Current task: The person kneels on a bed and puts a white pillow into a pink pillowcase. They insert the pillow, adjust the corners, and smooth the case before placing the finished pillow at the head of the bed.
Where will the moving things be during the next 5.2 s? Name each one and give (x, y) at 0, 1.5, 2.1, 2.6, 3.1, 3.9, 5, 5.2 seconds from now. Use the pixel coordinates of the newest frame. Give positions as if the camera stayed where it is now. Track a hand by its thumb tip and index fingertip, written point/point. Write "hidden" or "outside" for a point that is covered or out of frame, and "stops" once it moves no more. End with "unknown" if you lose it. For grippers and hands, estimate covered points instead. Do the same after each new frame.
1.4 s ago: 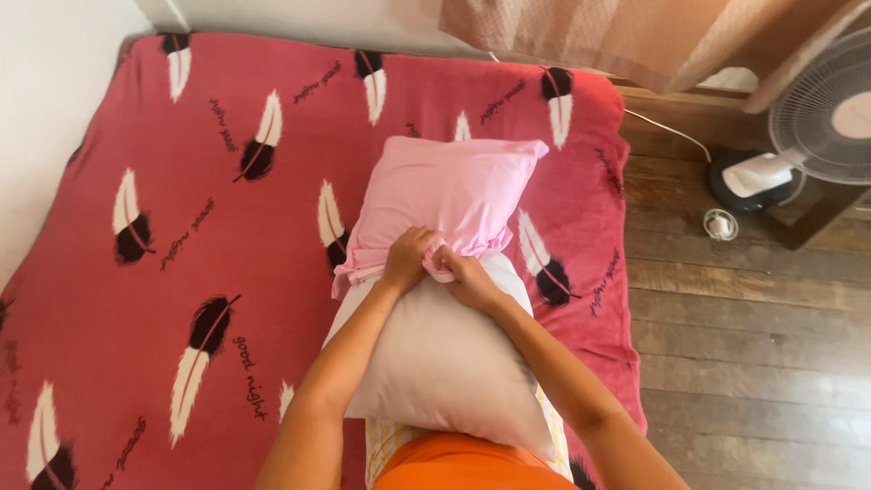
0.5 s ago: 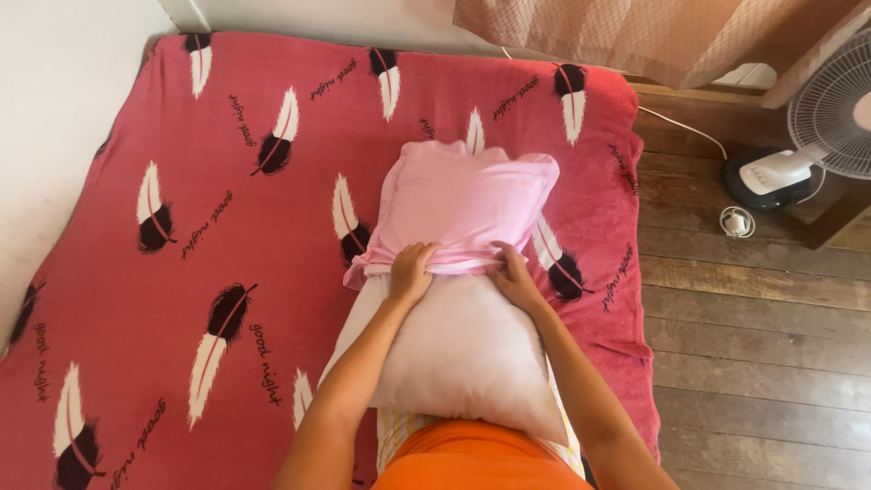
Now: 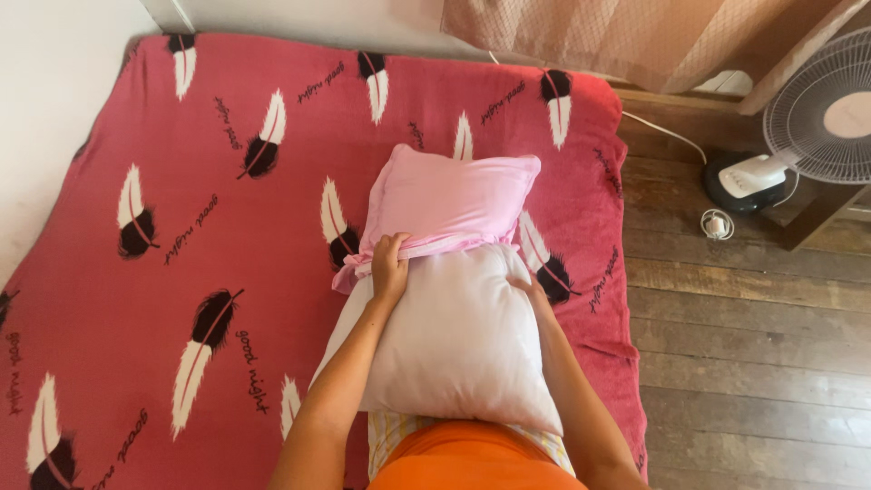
white pillow: (452, 327) (463, 283) (460, 287) (458, 286) (471, 293) (477, 304) (477, 331) (475, 330)
pink pillowcase: (446, 204) (411, 173) (419, 170) (414, 167) (437, 170) (462, 189) (454, 217) (449, 217)
left hand: (403, 248)/(407, 235) (372, 224)/(363, 213) (405, 191)/(401, 191) (409, 189)/(408, 187) (443, 163)/(442, 161) (457, 240)/(453, 238) (455, 272)/(461, 264) (446, 278)/(449, 260)
right hand: (509, 276)/(505, 267) (529, 235)/(536, 222) (504, 245)/(509, 234) (501, 248)/(506, 238) (546, 271)/(539, 259) (506, 214)/(502, 197) (524, 213)/(522, 213) (512, 226)/(508, 220)

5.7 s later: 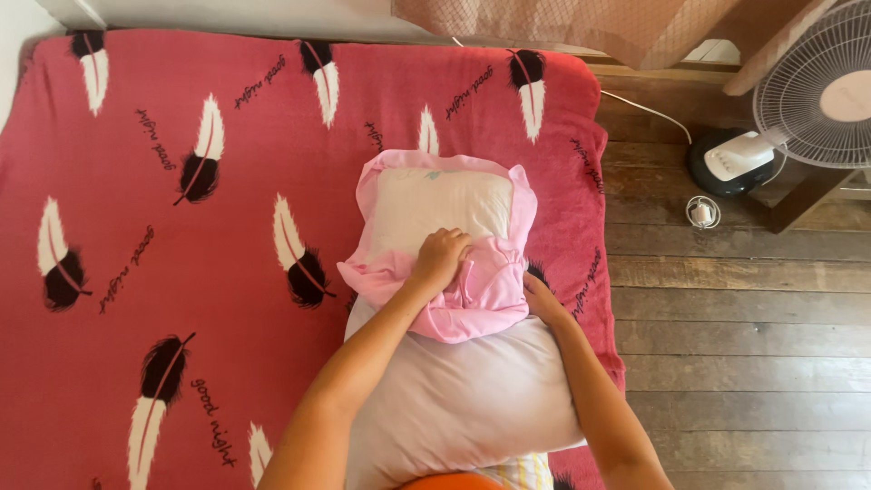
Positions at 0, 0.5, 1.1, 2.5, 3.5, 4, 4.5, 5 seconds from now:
white pillow: (460, 378) (467, 378) (466, 383) (422, 408) (410, 379) (309, 314) (316, 288) (351, 300)
pink pillowcase: (442, 245) (442, 247) (449, 252) (375, 292) (364, 270) (284, 169) (309, 164) (321, 186)
left hand: (469, 251)/(466, 247) (467, 276)/(471, 267) (448, 321)/(444, 292) (354, 408)/(337, 375) (315, 313)/(304, 307) (251, 136)/(209, 92) (302, 403)/(219, 390) (308, 296)/(310, 290)
right hand: (511, 283)/(503, 270) (514, 248)/(506, 249) (529, 270)/(528, 257) (495, 317)/(490, 304) (446, 290)/(441, 275) (375, 280)/(363, 280) (377, 323)/(365, 332) (430, 286)/(424, 281)

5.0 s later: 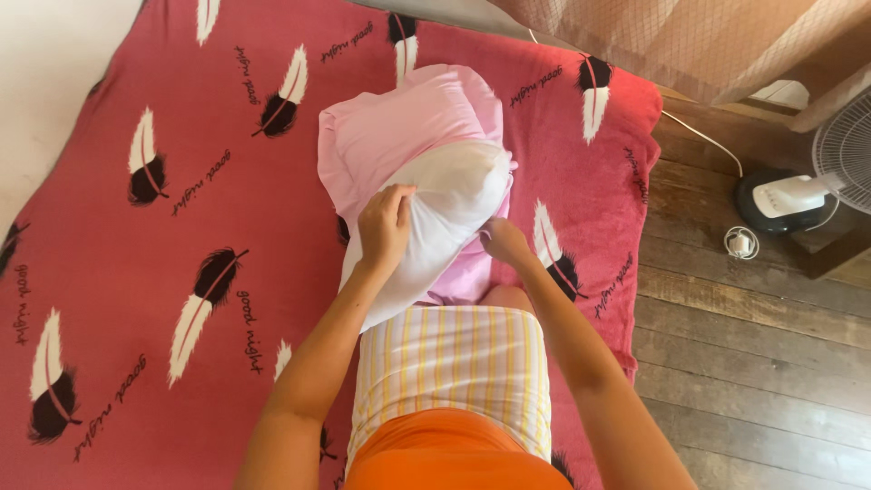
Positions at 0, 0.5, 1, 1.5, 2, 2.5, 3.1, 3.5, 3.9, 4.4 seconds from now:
white pillow: (438, 207) (438, 185) (438, 184) (420, 176) (456, 142) (466, 161) (494, 242) (492, 238) (491, 231) (475, 257)
pink pillowcase: (406, 129) (395, 124) (392, 122) (386, 126) (422, 248) (431, 262) (416, 167) (420, 163) (417, 156) (425, 160)
left hand: (405, 196)/(408, 191) (406, 157)/(408, 152) (409, 141)/(412, 137) (483, 153)/(483, 147) (412, 232)/(422, 220) (425, 233)/(427, 221) (429, 287)/(420, 291) (392, 279)/(386, 273) (411, 245)/(401, 244) (409, 262)/(401, 263)
right hand: (480, 236)/(475, 232) (454, 258)/(448, 239) (451, 270)/(446, 261) (440, 253)/(434, 249) (465, 221)/(463, 214) (464, 235)/(457, 227) (423, 269)/(416, 267) (433, 282)/(424, 283) (439, 275)/(429, 270) (515, 223)/(511, 216)

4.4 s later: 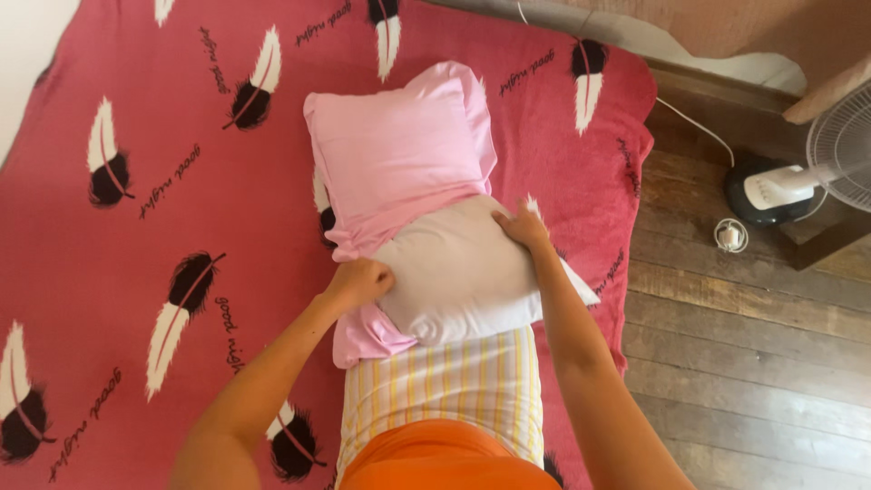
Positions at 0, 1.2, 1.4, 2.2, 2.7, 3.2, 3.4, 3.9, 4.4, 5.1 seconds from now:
white pillow: (460, 265) (456, 283) (454, 289) (448, 283) (440, 299) (440, 254) (446, 256) (462, 284) (450, 304) (446, 311)
pink pillowcase: (401, 163) (393, 164) (397, 164) (434, 168) (424, 194) (434, 162) (439, 162) (442, 191) (461, 226) (458, 227)
left hand: (389, 276)/(380, 276) (459, 213)/(461, 210) (415, 220)/(426, 210) (351, 229)/(361, 215) (452, 327)/(466, 305) (419, 220)/(422, 203) (419, 216)/(425, 201) (462, 270)/(489, 252) (514, 327)/(521, 318) (500, 336)/(516, 322)
right hand: (501, 226)/(497, 218) (470, 207)/(484, 197) (478, 216)/(473, 200) (517, 215)/(504, 182) (507, 262)/(482, 224) (514, 273)/(510, 262) (481, 298)/(478, 287) (513, 309)/(513, 301) (526, 313)/(542, 324) (530, 295)/(562, 311)

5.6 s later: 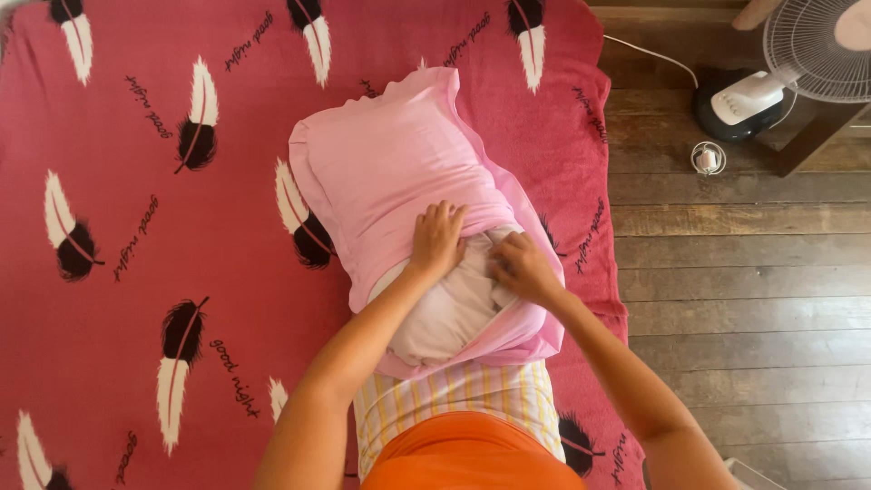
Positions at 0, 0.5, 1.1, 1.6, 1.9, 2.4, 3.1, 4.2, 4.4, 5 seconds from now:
white pillow: (449, 299) (455, 292) (441, 323) (445, 299) (428, 296) (437, 327) (437, 300) (393, 323) (393, 330) (362, 367)
pink pillowcase: (406, 191) (402, 181) (393, 207) (395, 195) (392, 196) (389, 233) (403, 243) (401, 246) (405, 247) (398, 272)
left hand: (462, 238)/(465, 214) (492, 213)/(492, 209) (540, 265)/(536, 264) (413, 263)/(427, 252) (363, 295)/(369, 275) (423, 348)/(423, 329) (390, 337)/(354, 338) (501, 315)/(507, 304) (487, 332)/(489, 322) (477, 358)/(476, 343)
right hand: (492, 266)/(496, 254) (473, 225)/(473, 211) (451, 220)/(451, 204) (475, 261)/(470, 242) (468, 307)/(454, 278) (446, 326)/(438, 302) (511, 316)/(513, 305) (506, 319)/(509, 316) (511, 321)/(517, 318) (495, 320)/(500, 317)

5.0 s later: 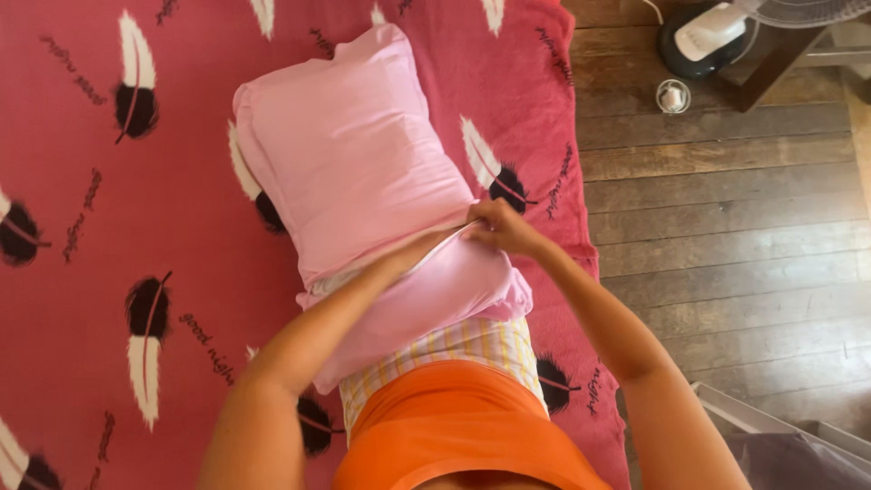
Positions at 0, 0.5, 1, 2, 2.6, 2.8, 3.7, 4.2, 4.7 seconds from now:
white pillow: (340, 280) (397, 245) (406, 246) (381, 238) (414, 230) (395, 244) (417, 241) (388, 259) (395, 303)
pink pillowcase: (370, 188) (371, 187) (377, 191) (363, 189) (363, 181) (362, 189) (359, 190) (364, 201) (371, 214)
left hand: (451, 269)/(451, 257) (348, 285)/(349, 268) (341, 262)/(329, 267) (295, 262)/(281, 240) (387, 225)/(392, 226) (357, 231)/(362, 230) (394, 239)/(395, 229) (296, 276)/(296, 267) (311, 323)/(311, 320)
right hand: (467, 231)/(472, 229) (461, 232)/(470, 231) (483, 247)/(500, 247) (461, 207)/(467, 203) (459, 210)/(449, 193) (465, 211)/(456, 199) (459, 222)/(453, 217) (481, 220)/(464, 203) (492, 274)/(463, 253)

